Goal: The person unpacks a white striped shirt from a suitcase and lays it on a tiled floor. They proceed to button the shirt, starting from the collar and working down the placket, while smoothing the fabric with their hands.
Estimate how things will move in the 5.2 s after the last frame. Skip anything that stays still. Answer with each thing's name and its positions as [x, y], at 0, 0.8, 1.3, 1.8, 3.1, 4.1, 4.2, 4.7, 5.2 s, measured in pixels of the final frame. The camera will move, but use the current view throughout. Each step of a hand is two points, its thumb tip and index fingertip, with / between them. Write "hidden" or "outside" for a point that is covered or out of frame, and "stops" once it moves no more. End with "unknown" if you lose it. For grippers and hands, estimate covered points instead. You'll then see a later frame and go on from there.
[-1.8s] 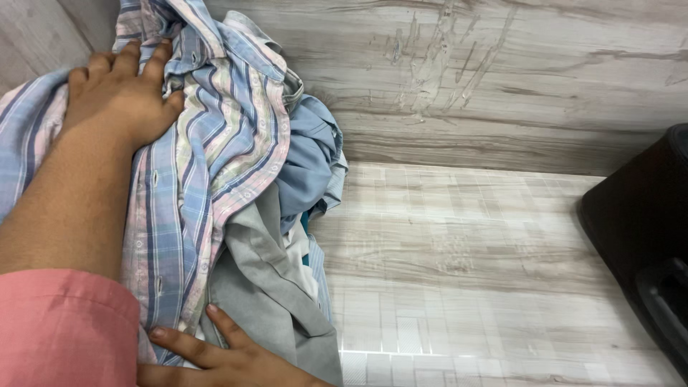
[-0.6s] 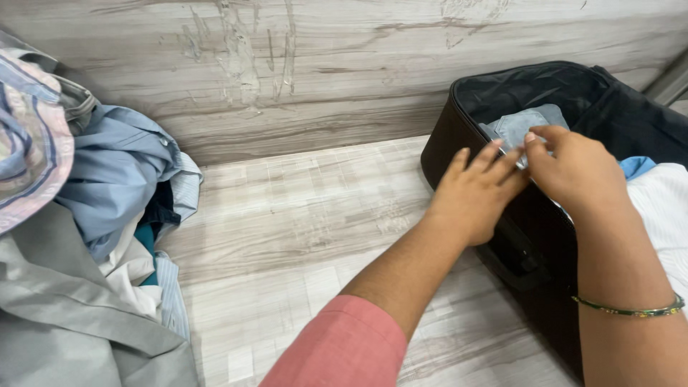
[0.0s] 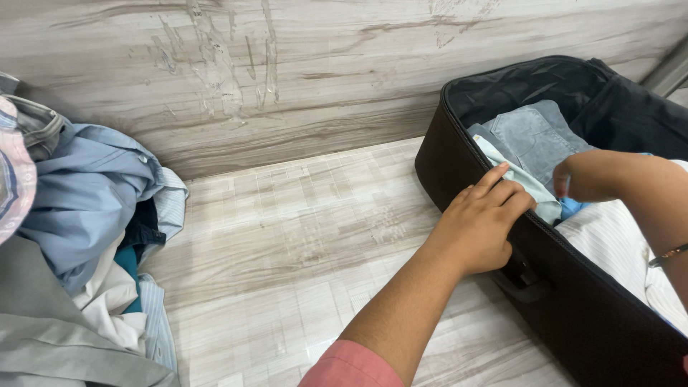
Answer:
white striped shirt with blue checked collar trim: [621, 249] [595, 248] [596, 232] [437, 93] [220, 331] [236, 310] [231, 313] [218, 326] [211, 338]
left hand: [494, 236]/[532, 203] [489, 233]/[525, 206] [485, 239]/[524, 204] [484, 254]/[517, 212] [246, 322]/[239, 286] [252, 238]/[233, 220] [258, 247]/[239, 219] [243, 281]/[204, 253] [237, 284]/[225, 277]
right hand: [582, 191]/[560, 192] [613, 204]/[601, 192] [626, 171]/[626, 142] [418, 77]/outside [309, 257]/[320, 227] [307, 248]/[322, 221] [307, 248]/[322, 221] [312, 246]/[324, 230] [323, 269]/[306, 259]

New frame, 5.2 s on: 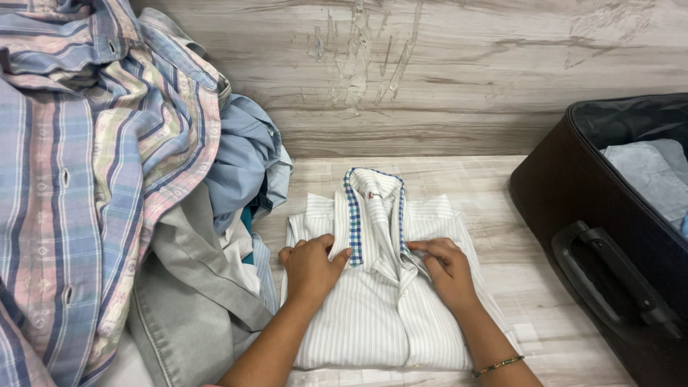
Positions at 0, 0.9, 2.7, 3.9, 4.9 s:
white striped shirt with blue checked collar trim: [385, 286] [385, 291] [453, 196] [404, 287] [373, 301]
left hand: [354, 253]/[339, 245] [350, 289]/[326, 227] [357, 36]/outside [343, 270]/[327, 260] [335, 282]/[343, 241]
right hand: [428, 258]/[412, 245] [434, 243]/[451, 230] [567, 14]/outside [427, 258]/[450, 232] [381, 294]/[364, 282]

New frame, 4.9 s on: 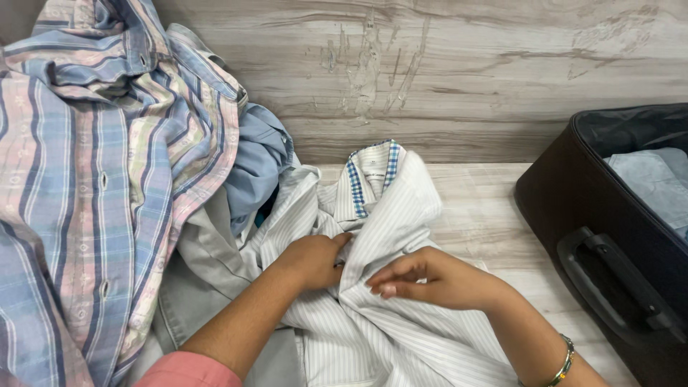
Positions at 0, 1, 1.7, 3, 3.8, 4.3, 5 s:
white striped shirt with blue checked collar trim: [382, 292] [426, 285] [409, 295] [395, 282] [393, 285] [400, 285] [401, 282]
left hand: [345, 274]/[352, 236] [364, 293]/[380, 284] [350, 234]/[350, 228] [358, 235]/[338, 211] [350, 235]/[341, 214] [354, 219]/[364, 201] [358, 222]/[380, 164]
right hand: [391, 283]/[374, 273] [481, 186]/[494, 160] [401, 269]/[431, 237] [404, 244]/[413, 249] [380, 257]/[400, 228] [382, 266]/[395, 241] [381, 265]/[391, 241]

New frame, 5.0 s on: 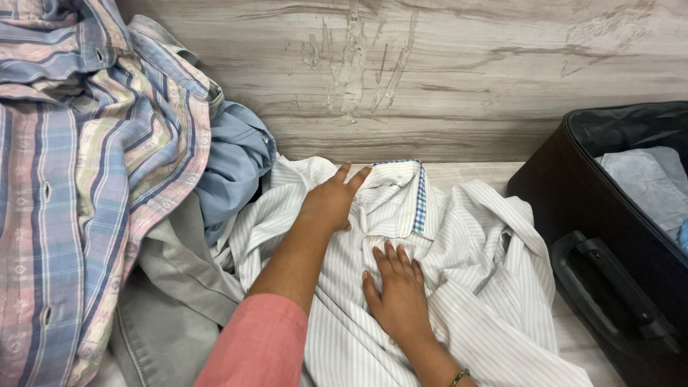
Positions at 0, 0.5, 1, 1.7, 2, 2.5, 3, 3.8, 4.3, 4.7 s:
white striped shirt with blue checked collar trim: [389, 292] [391, 291] [391, 291] [389, 319] [387, 315] [388, 311] stops
left hand: [344, 230]/[366, 169] [396, 244]/[395, 224] [361, 229]/[363, 217] [366, 279]/[364, 269] [367, 277]/[365, 271] [371, 283]/[375, 275] [370, 274]/[371, 265] [372, 271]/[373, 261] [364, 265]/[365, 258] [369, 267]/[374, 256]
right hand: [368, 276]/[379, 250] [366, 276]/[375, 252] [365, 273]/[376, 246] [367, 265]/[372, 268] [374, 270]/[376, 270] [381, 267]/[386, 267] [379, 264]/[383, 268] [383, 265]/[387, 260] [372, 271]/[371, 269] [375, 270]/[376, 269]

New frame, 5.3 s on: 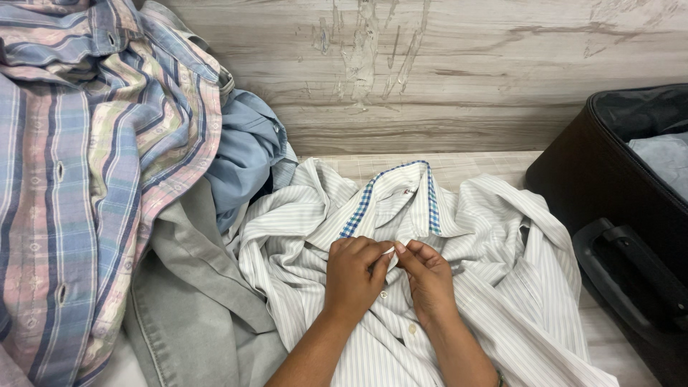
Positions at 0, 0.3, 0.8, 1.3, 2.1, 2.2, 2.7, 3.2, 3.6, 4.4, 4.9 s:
left hand: [391, 254]/[392, 247] [387, 255]/[390, 247] [392, 255]/[392, 250] [390, 258]/[391, 243] [382, 249]/[383, 242] [381, 248]/[382, 239] [386, 251]/[386, 244] [390, 254]/[394, 243] [392, 261]/[392, 247] [386, 256]/[383, 260] [382, 247]/[384, 236]
right hand: [400, 248]/[400, 246] [394, 251]/[397, 252] [404, 248]/[402, 246] [396, 254]/[399, 250] [394, 254]/[393, 246] [392, 255]/[391, 247] [401, 252]/[395, 249] [405, 254]/[396, 250] [401, 249]/[402, 246] [396, 250]/[397, 248] [414, 242]/[413, 242]

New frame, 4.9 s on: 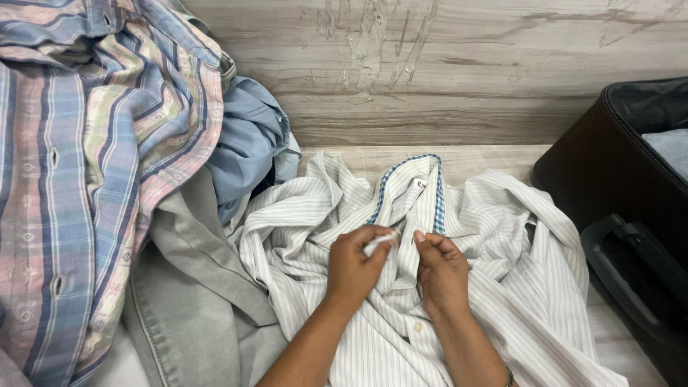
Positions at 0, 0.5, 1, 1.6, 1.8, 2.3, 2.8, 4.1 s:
white striped shirt with blue checked collar trim: [409, 288] [427, 284] [424, 268] [427, 276] [428, 287] [421, 306] [420, 304] [416, 292]
left hand: [390, 243]/[392, 232] [368, 236]/[358, 212] [410, 364]/[403, 357] [393, 275]/[382, 239] [386, 293]/[356, 236] [356, 247]/[351, 238] [389, 311]/[356, 268] [366, 271]/[368, 244]
right hand: [422, 238]/[421, 238] [419, 240]/[432, 215] [418, 209]/[445, 183] [425, 221]/[445, 190] [428, 231]/[452, 195] [418, 309]/[425, 278] [436, 256]/[449, 238] [381, 284]/[392, 268]

